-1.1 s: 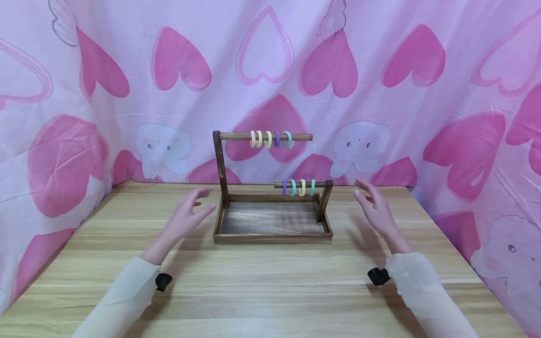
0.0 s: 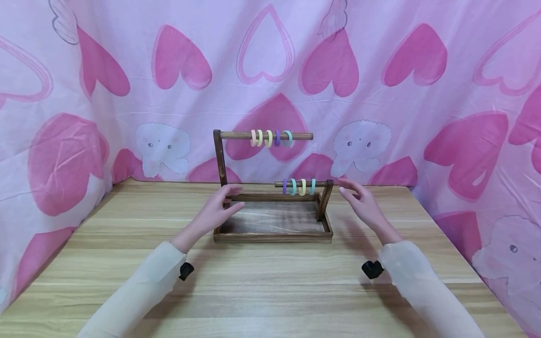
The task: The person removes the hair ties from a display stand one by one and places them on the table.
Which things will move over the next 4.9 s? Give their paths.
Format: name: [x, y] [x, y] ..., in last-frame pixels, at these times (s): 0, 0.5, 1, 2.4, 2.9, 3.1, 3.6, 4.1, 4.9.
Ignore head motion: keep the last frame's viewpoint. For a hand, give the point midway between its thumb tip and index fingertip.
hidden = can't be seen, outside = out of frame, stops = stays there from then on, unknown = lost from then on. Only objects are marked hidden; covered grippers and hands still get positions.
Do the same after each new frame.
purple hair tie: [285, 187] [285, 187] [285, 187] [285, 187] [285, 187] [285, 186] [283, 185] [270, 185] [249, 192]
left hand: [243, 196] [251, 194] [264, 191] [285, 184] [288, 184] [288, 184] [286, 184] [274, 184] [251, 193]

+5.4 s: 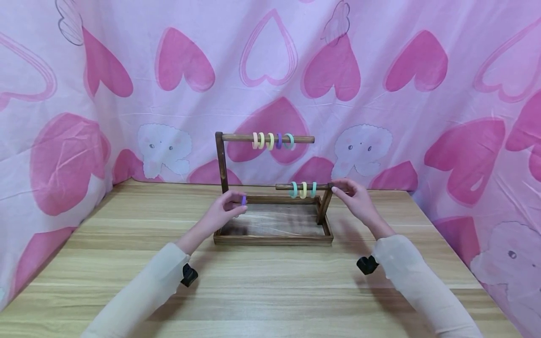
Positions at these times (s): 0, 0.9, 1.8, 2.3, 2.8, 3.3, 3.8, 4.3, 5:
purple hair tie: [244, 201] [238, 219] [232, 235] [226, 246] [218, 251] [207, 252] [195, 251] [184, 253] [175, 256]
left hand: [246, 203] [241, 221] [236, 239] [231, 250] [222, 257] [212, 258] [199, 256] [189, 257] [181, 260]

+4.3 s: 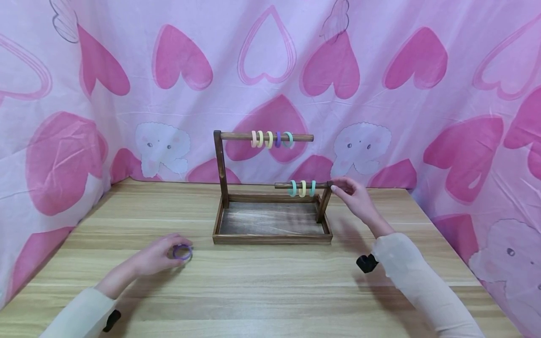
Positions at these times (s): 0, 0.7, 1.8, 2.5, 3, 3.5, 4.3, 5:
left hand: [187, 256] [180, 259] [209, 244] [234, 243] [246, 235] [255, 228] [262, 209] [269, 198]

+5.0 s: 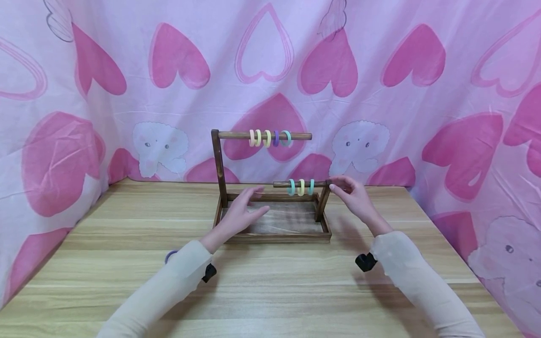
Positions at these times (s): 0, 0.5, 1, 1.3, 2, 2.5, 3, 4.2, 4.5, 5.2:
mint green hair tie: [292, 187] [292, 187] [292, 187] [292, 187] [292, 187] [292, 187] [293, 187] [281, 185] [276, 185] [270, 187]
left hand: [268, 197] [275, 191] [281, 187] [282, 184] [290, 181] [295, 183] [298, 185] [286, 185] [282, 185] [275, 186]

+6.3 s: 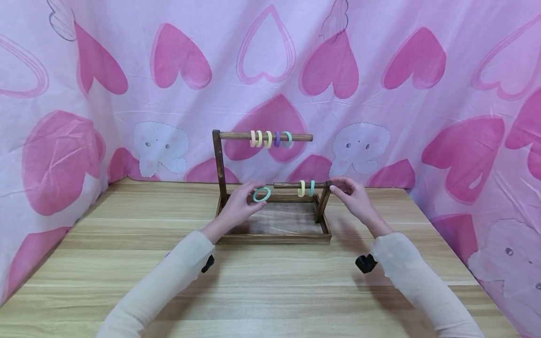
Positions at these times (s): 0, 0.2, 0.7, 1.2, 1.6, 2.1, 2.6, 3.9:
mint green hair tie: [262, 194] [261, 196] [257, 202] [254, 209] [250, 218] [243, 229] [237, 239] [210, 256]
left hand: [267, 195] [265, 197] [261, 203] [258, 211] [255, 220] [248, 230] [243, 241] [215, 259]

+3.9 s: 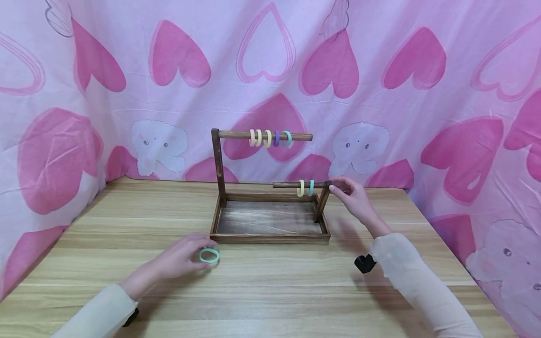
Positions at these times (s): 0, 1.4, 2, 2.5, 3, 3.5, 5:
mint green hair tie: [209, 255] [190, 261] [191, 262] [191, 263] [191, 263] [191, 263] hidden
left hand: [214, 259] [195, 265] [197, 265] [202, 238] [218, 218] [236, 217] [259, 194]

